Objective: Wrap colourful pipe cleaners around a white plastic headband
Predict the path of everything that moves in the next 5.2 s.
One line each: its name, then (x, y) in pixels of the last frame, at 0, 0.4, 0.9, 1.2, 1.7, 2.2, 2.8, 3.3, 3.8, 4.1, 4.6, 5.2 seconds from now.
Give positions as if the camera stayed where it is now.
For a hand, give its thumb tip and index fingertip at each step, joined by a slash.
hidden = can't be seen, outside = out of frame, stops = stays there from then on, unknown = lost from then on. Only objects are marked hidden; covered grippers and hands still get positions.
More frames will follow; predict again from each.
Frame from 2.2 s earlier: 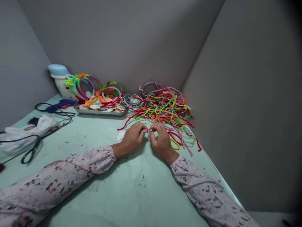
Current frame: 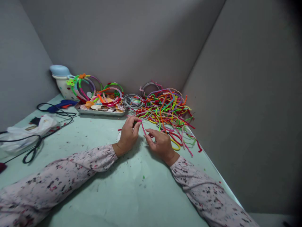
white plastic headband: (143, 122) (143, 122) (139, 120) (142, 121) (148, 128) stops
pink pipe cleaner: (145, 133) (145, 133) (153, 125) (159, 132) (165, 138) (172, 148) (167, 151) (168, 151) (169, 144) (168, 148) (168, 145) (169, 144)
left hand: (139, 122)/(141, 122) (140, 123)/(141, 122) (138, 121)/(140, 121) (140, 123)/(141, 123) (146, 127)/(148, 129) (144, 127)/(147, 127) (146, 127)/(149, 128) stops
right hand: (146, 137)/(146, 131) (142, 145)/(140, 142) (143, 140)/(141, 125) (148, 135)/(144, 127) (151, 132)/(149, 128) (148, 136)/(145, 131) (150, 134)/(147, 128) (150, 134)/(145, 132) (151, 132)/(149, 129) stops

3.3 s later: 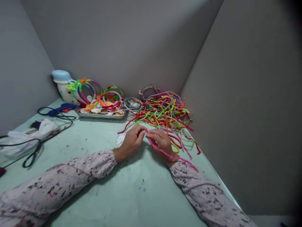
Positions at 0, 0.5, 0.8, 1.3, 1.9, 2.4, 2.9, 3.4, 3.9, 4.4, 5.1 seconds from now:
pink pipe cleaner: (167, 154) (168, 147) (167, 151) (167, 148) (168, 147) (169, 131) (165, 123) (160, 124) (155, 124) (153, 125) (153, 126)
left hand: (145, 131)/(147, 132) (146, 132)/(148, 133) (147, 133)/(148, 132) (146, 133)/(148, 132) (146, 133)/(148, 133) (146, 133)/(148, 133) (146, 134)/(147, 134) (147, 134)/(148, 134) (147, 135)/(148, 134) stops
right hand: (149, 137)/(145, 135) (150, 135)/(148, 132) (151, 134)/(149, 132) (151, 134)/(149, 132) (150, 134)/(149, 132) (150, 135)/(150, 133) (150, 134)/(150, 134) stops

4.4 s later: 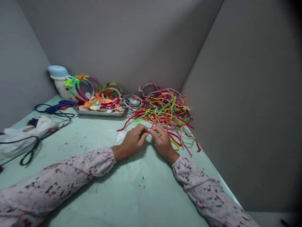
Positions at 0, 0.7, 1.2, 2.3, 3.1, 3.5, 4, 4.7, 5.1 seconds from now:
pink pipe cleaner: (153, 123) (153, 124) (151, 125) (149, 125) (147, 129) (147, 129) (148, 130) stops

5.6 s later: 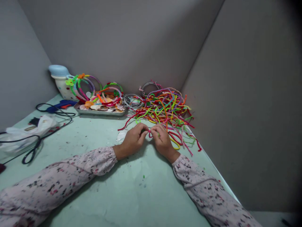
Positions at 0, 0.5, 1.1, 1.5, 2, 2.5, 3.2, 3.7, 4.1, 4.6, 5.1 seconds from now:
white plastic headband: (149, 131) (149, 131) (150, 131) (150, 127) (147, 125) (146, 124) (143, 123) (143, 123) (143, 122) (143, 123) (149, 128)
pink pipe cleaner: (150, 134) (149, 134) (151, 135) (149, 135) (147, 133) (148, 134) (147, 133) (147, 129) (150, 129) (159, 139) (162, 153)
left hand: (147, 132)/(148, 132) (146, 132)/(148, 132) (147, 132)/(149, 132) (145, 128)/(148, 128) (142, 124)/(143, 125) (141, 124)/(142, 124) (139, 123)/(140, 122) (138, 122)/(140, 122) (139, 122)/(140, 123) (139, 122)/(140, 123) (146, 128)/(148, 128)
right hand: (153, 131)/(150, 134) (153, 130)/(150, 133) (153, 130)/(151, 135) (156, 129)/(155, 126) (148, 134)/(146, 130) (147, 137)/(145, 134) (147, 136)/(146, 133) (143, 146)/(139, 140) (143, 145)/(139, 137) (145, 144)/(141, 141) (152, 133)/(150, 128)

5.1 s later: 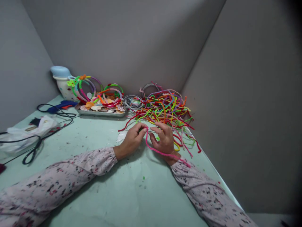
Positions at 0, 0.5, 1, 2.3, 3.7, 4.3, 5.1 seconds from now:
pink pipe cleaner: (162, 154) (165, 143) (168, 138) (167, 129) (159, 124) (156, 126) (156, 126)
left hand: (146, 129)/(148, 129) (147, 130)/(150, 132) (148, 130)/(150, 132) (147, 131)/(149, 132) (148, 133)/(149, 134) stops
right hand: (152, 134)/(150, 128) (151, 134)/(149, 132) (151, 134)/(149, 132) (152, 133)/(150, 130) (153, 133)/(152, 134) stops

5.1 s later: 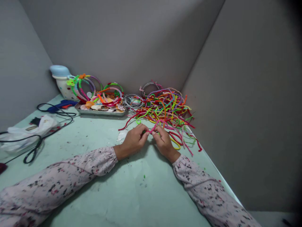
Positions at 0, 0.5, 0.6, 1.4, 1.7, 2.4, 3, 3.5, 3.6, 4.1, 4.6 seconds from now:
pink pipe cleaner: (156, 125) (156, 126) (155, 126) (152, 126) (153, 126) (150, 126) (150, 127) (149, 130) stops

